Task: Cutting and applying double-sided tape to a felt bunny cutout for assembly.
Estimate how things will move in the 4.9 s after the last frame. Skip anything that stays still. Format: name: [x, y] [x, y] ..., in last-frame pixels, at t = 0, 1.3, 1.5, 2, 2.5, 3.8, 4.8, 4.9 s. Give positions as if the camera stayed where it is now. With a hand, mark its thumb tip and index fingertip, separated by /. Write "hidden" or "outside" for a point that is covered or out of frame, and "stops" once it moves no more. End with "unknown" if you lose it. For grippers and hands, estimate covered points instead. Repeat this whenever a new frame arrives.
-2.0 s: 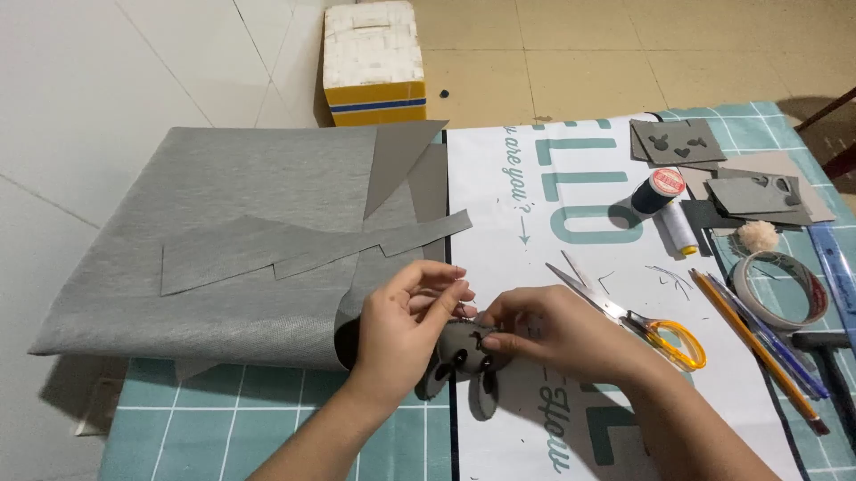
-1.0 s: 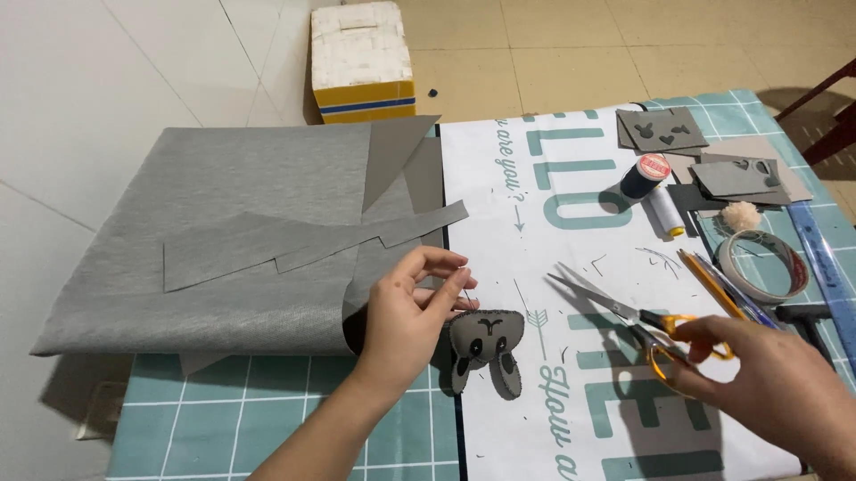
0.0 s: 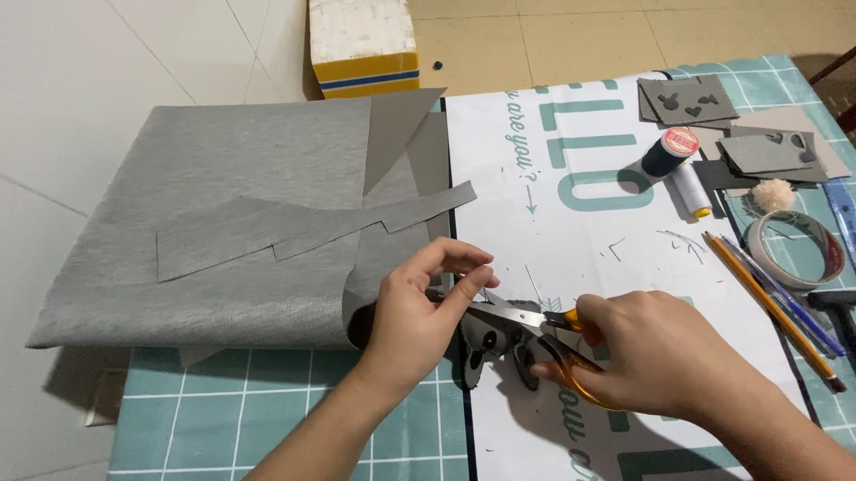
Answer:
orange-handled scissors: [548, 327] [554, 323] [601, 294] [624, 294] [624, 286] stops
left hand: [491, 270]/[489, 267] [490, 270]/[489, 268] [489, 270]/[488, 269] [498, 272]/[485, 250] [523, 288]/[521, 274] [457, 246]/[487, 249] [521, 349]/[512, 279] [513, 358]/[498, 292]
right hand: [540, 370]/[602, 352] [548, 364]/[614, 363] [613, 337]/[658, 337] [639, 350]/[670, 288] [526, 318]/[525, 334] [623, 245]/[621, 248] [627, 272]/[632, 270] [616, 285]/[620, 280]

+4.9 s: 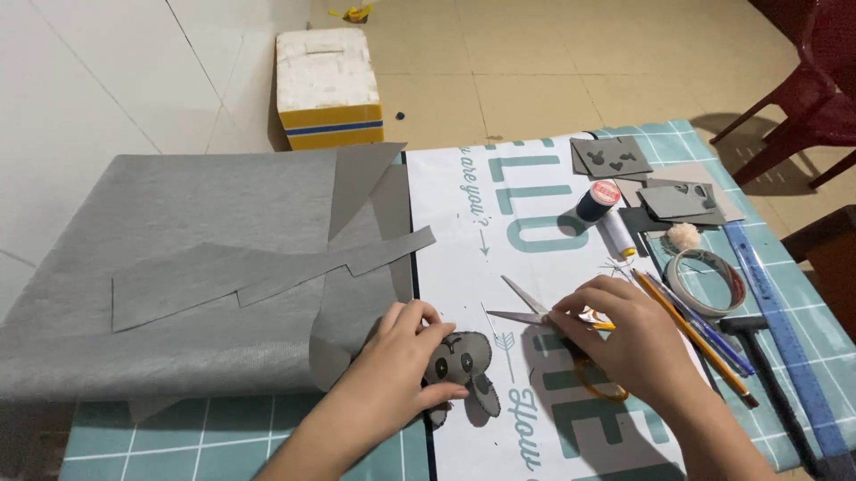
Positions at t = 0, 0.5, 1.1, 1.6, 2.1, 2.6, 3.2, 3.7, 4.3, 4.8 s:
grey felt bunny: [459, 363] [457, 363] [466, 366] [472, 361] [477, 366] [478, 359] [479, 350] stops
roll of double-sided tape: [705, 282] [705, 282] [705, 282] [704, 282] [685, 290] [506, 323] [490, 327] [496, 386] [474, 417] [469, 400]
left hand: [468, 393]/[453, 331] [450, 387]/[459, 341] [464, 378]/[470, 313] [468, 360]/[472, 317] [471, 343]/[491, 326] [489, 381]/[503, 369] [488, 390]/[501, 375] [490, 371]/[499, 381] [495, 404]/[500, 399] [492, 398]/[500, 380]
right hand: [556, 320]/[559, 316] [541, 326]/[540, 323] [657, 271]/[660, 272] [731, 285]/[726, 279] [726, 283]/[711, 284] [548, 287]/[540, 313] [537, 335]/[536, 312] [505, 394]/[504, 368] [516, 390]/[501, 395] [623, 331]/[623, 316]

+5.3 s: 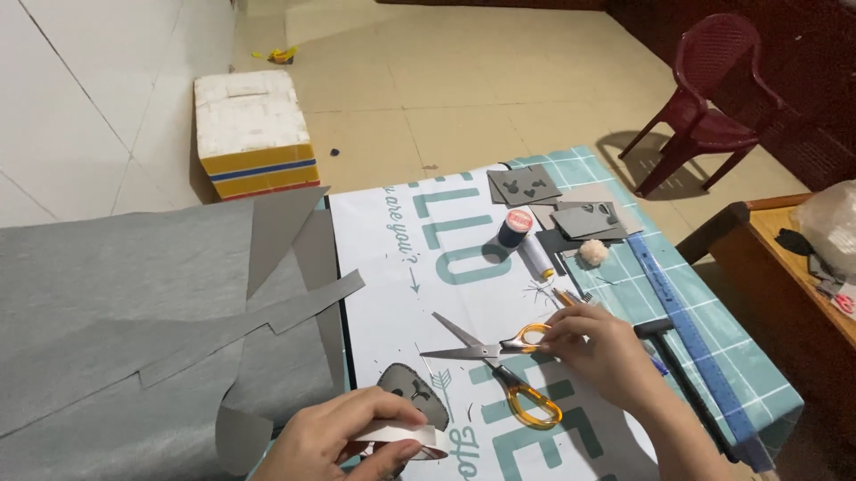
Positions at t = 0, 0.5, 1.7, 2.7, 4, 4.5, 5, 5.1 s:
orange-handled scissors: [495, 357] [495, 357] [495, 357] [529, 383] [532, 442] [535, 439] stops
roll of double-sided tape: [399, 438] [398, 435] [395, 435] [372, 399] [373, 419] stops
left hand: [413, 441]/[424, 422] [412, 438]/[422, 416] [410, 437]/[422, 411] [375, 407]/[386, 377] [375, 413]/[389, 398] stops
right hand: [546, 350]/[541, 343] [590, 261]/[588, 260] [550, 291]/[560, 293] [553, 413]/[560, 403] [553, 479]/[588, 464] [554, 480]/[592, 464] outside/[597, 456] outside/[591, 459]

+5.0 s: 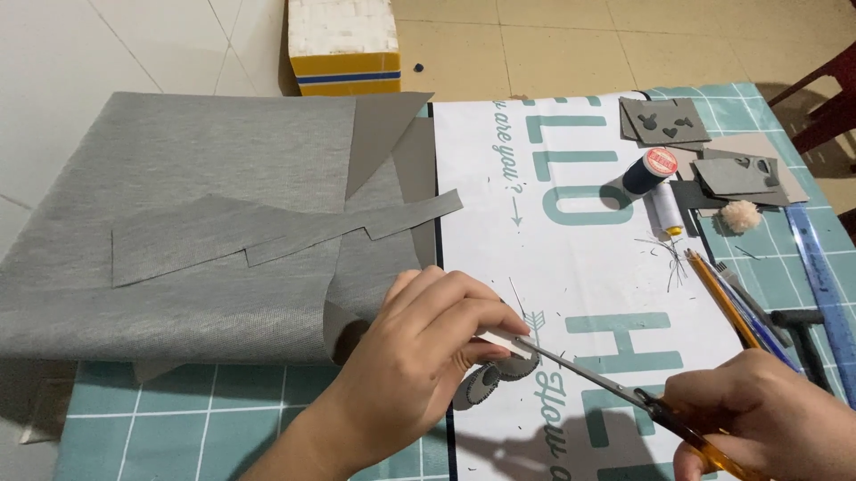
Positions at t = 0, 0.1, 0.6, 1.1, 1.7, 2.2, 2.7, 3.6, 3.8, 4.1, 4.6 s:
orange-handled scissors: [645, 402] [645, 402] [632, 400] [613, 407] [606, 400] [575, 390] [569, 383] [562, 386] [575, 376] [600, 360] [644, 378]
roll of double-sided tape: [498, 343] [498, 343] [495, 339] [497, 348] [484, 343] [477, 331] [471, 334] [470, 328] [470, 326] [465, 325] [485, 317]
left hand: [500, 340]/[521, 330] [496, 337]/[518, 331] [501, 341]/[513, 319] [504, 349]/[521, 322] [511, 363]/[498, 306] [508, 335]/[492, 306] [507, 331]/[489, 309] [501, 328]/[490, 306] [501, 328]/[490, 308] [499, 327]/[488, 304] [524, 301]/[509, 268]
right hand: [655, 462]/[699, 437] [651, 462]/[692, 439] [626, 447]/[665, 453] [594, 466]/[659, 450] [601, 455]/[641, 452] [576, 427]/[633, 434] [580, 438]/[616, 446] [552, 420]/[595, 446] [571, 410]/[578, 430] [579, 409]/[619, 409] [590, 417]/[653, 418]

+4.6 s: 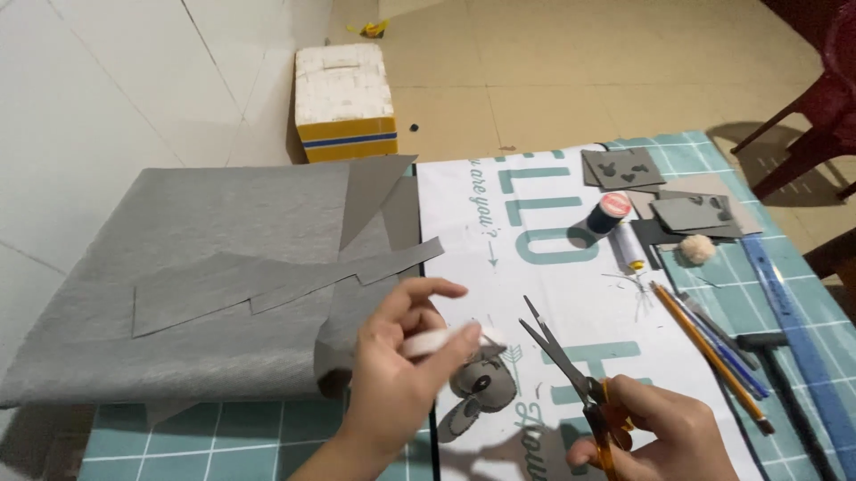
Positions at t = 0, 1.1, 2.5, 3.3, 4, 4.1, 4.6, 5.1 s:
grey felt bunny: [481, 385] [481, 385] [481, 385] [481, 385] [515, 427] [517, 440] [519, 445] [528, 446]
orange-handled scissors: [587, 391] [637, 403] [653, 353] [637, 343] stops
roll of double-sided tape: [448, 343] [543, 305] stops
left hand: [476, 327]/[464, 300] [570, 346]/[571, 339] [497, 369]/[520, 365] [506, 407]/[510, 359] [520, 478]/[518, 357] outside/[530, 367] [510, 446]/[546, 404] [527, 472]/[545, 425]
right hand: [561, 440]/[616, 437] [612, 457]/[672, 438] [653, 383]/[666, 363] [554, 399]/[545, 402] [548, 404]/[542, 386] [546, 430]/[539, 410] [556, 445]/[557, 431] [557, 444]/[564, 402]

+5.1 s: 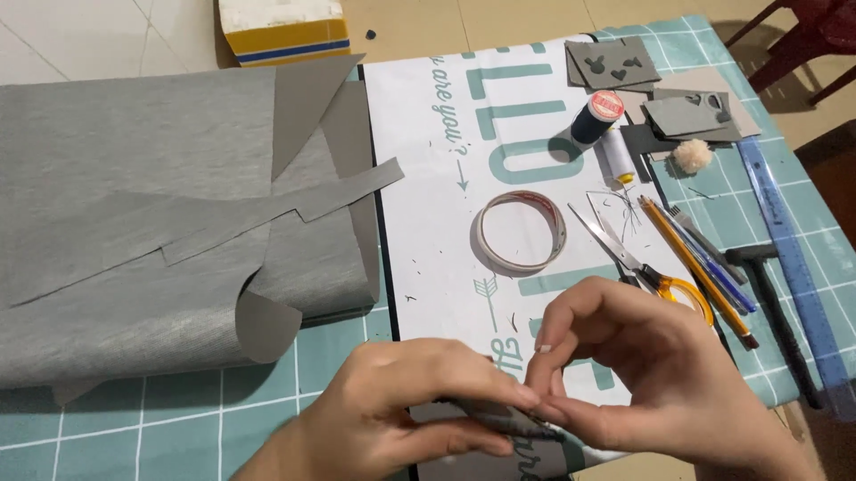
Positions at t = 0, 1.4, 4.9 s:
grey felt bunny: [506, 418] [505, 405] [477, 387]
left hand: [504, 448]/[527, 389] [472, 393]/[502, 392] [463, 394]/[501, 383]
right hand: [542, 409]/[551, 355] [532, 393]/[547, 355] unknown

